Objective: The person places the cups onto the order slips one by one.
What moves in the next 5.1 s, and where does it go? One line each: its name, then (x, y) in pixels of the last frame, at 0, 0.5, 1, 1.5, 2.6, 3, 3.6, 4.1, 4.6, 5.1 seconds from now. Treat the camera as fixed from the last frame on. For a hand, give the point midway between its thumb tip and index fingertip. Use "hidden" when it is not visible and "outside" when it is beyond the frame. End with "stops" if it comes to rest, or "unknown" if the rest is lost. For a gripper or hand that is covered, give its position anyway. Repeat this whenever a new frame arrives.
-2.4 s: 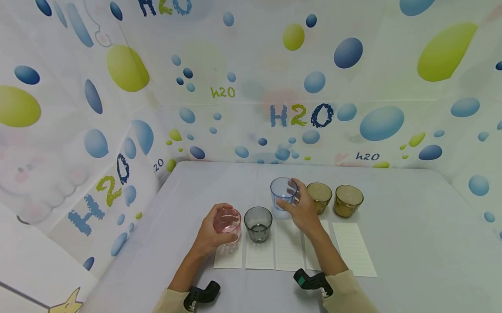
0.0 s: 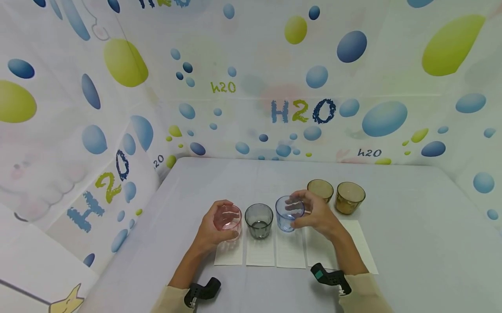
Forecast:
right hand: (284, 212) (284, 216) (286, 218) (286, 219) (285, 207) (290, 197) (307, 187) (311, 186) (314, 182) (314, 181)

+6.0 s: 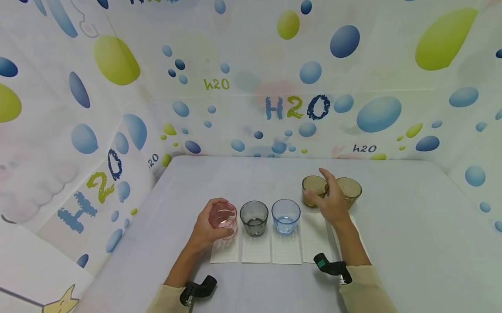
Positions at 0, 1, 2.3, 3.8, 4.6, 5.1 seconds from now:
right hand: (307, 179) (309, 179) (309, 184) (312, 183) (305, 183) (308, 196)

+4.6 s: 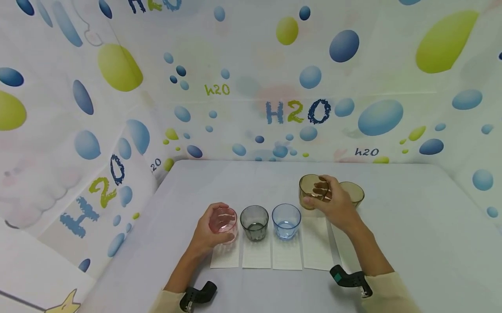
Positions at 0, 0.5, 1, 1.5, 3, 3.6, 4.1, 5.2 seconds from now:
amber glass cup: (312, 191) (316, 205) (320, 214) (319, 218) (319, 224) stops
right hand: (306, 187) (308, 201) (313, 209) (312, 213) (310, 221) (310, 222) (319, 213) (350, 201)

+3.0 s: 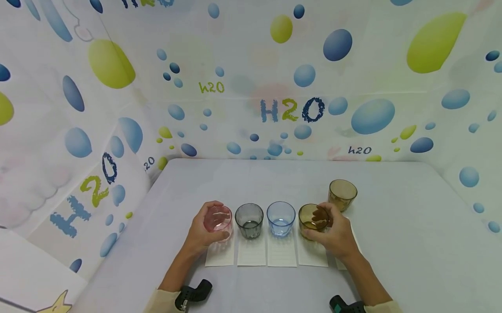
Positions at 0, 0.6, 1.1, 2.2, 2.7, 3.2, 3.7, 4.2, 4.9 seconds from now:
right hand: (304, 218) (304, 219) (313, 210) (343, 198) (341, 191) (339, 189) (336, 189) (338, 187) (338, 191)

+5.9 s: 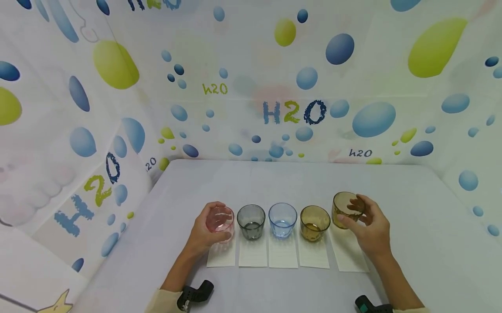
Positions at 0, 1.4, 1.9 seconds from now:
amber glass cup: (347, 210) (348, 221) (351, 224)
right hand: (342, 205) (341, 217) (343, 220)

